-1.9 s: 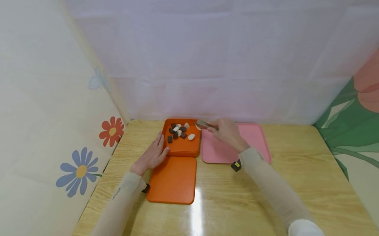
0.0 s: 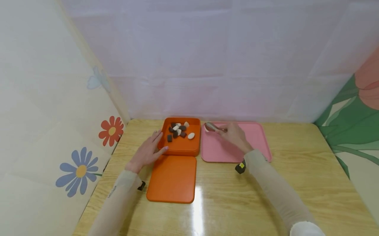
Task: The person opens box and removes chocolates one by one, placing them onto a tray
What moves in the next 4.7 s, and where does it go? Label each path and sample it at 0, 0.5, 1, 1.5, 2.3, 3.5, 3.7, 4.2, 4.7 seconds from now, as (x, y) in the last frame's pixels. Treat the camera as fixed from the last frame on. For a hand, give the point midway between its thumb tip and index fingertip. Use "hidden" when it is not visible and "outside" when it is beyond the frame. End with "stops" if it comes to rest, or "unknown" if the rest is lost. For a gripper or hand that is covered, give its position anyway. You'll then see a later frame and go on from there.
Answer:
metal tongs: (214, 128) (214, 129) (215, 131) (215, 130) (216, 128) (199, 123) (196, 124) (192, 129) (188, 133)
right hand: (210, 131) (209, 132) (210, 133) (210, 132) (211, 133) (195, 128) (191, 127) (186, 132) (185, 135)

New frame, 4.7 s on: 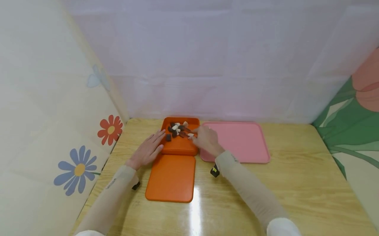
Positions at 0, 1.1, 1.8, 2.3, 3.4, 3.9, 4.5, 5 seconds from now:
metal tongs: (188, 132) (187, 134) (187, 134) (187, 132) (191, 130) (194, 128) (198, 126) (205, 124)
brown square chocolate: (182, 134) (182, 134) (183, 133) (183, 132) (186, 128) (189, 126) (194, 123) (201, 121)
right hand: (184, 135) (184, 138) (186, 140) (185, 140) (187, 132) (190, 130) (194, 128) (200, 126)

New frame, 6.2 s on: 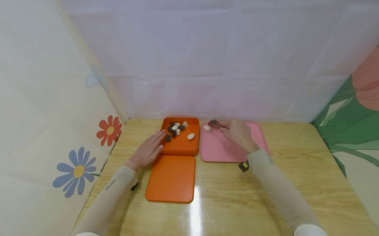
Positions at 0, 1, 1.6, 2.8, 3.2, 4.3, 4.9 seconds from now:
metal tongs: (219, 125) (220, 128) (221, 130) (215, 126) (209, 125) (195, 128) (192, 135)
right hand: (213, 126) (216, 133) (217, 133) (208, 127) (203, 127) (192, 131) (190, 139)

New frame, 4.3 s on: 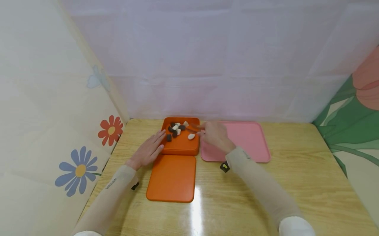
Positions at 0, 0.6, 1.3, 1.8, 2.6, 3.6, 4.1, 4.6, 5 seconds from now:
metal tongs: (195, 128) (192, 135) (191, 136) (189, 139) (191, 137) (190, 137) (189, 133) (194, 127) (200, 123)
white oval chocolate: (191, 136) (191, 136) (191, 136) (190, 137) (190, 136) (188, 135) (186, 132) (191, 125) (196, 122)
right hand: (192, 130) (191, 139) (190, 139) (188, 139) (190, 139) (188, 139) (187, 136) (193, 133) (197, 129)

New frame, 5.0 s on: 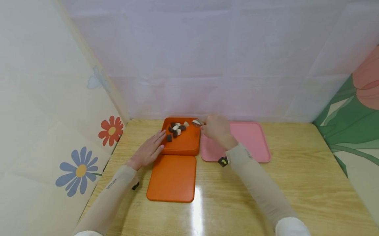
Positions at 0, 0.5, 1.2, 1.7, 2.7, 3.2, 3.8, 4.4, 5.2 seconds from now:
metal tongs: (200, 123) (208, 123) (220, 127) (226, 128) (229, 130) (229, 130) (228, 128) (216, 124) (203, 127)
white oval chocolate: (196, 122) (204, 122) (216, 125) (222, 126) (225, 128) stops
right hand: (197, 130) (204, 129) (216, 132) (221, 133) (224, 135) (225, 133) (223, 130) (209, 125) (199, 130)

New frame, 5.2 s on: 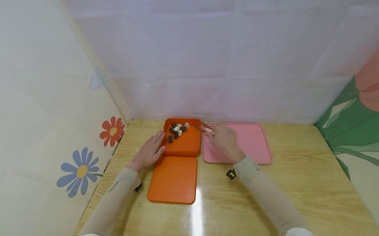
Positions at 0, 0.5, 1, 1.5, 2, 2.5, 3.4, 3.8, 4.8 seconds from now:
metal tongs: (204, 128) (194, 131) (187, 134) (184, 137) (181, 138) (178, 140) (174, 140) (173, 141) (176, 139)
right hand: (200, 131) (192, 135) (185, 137) (180, 140) (177, 142) (174, 146) (170, 144) (170, 145) (175, 146)

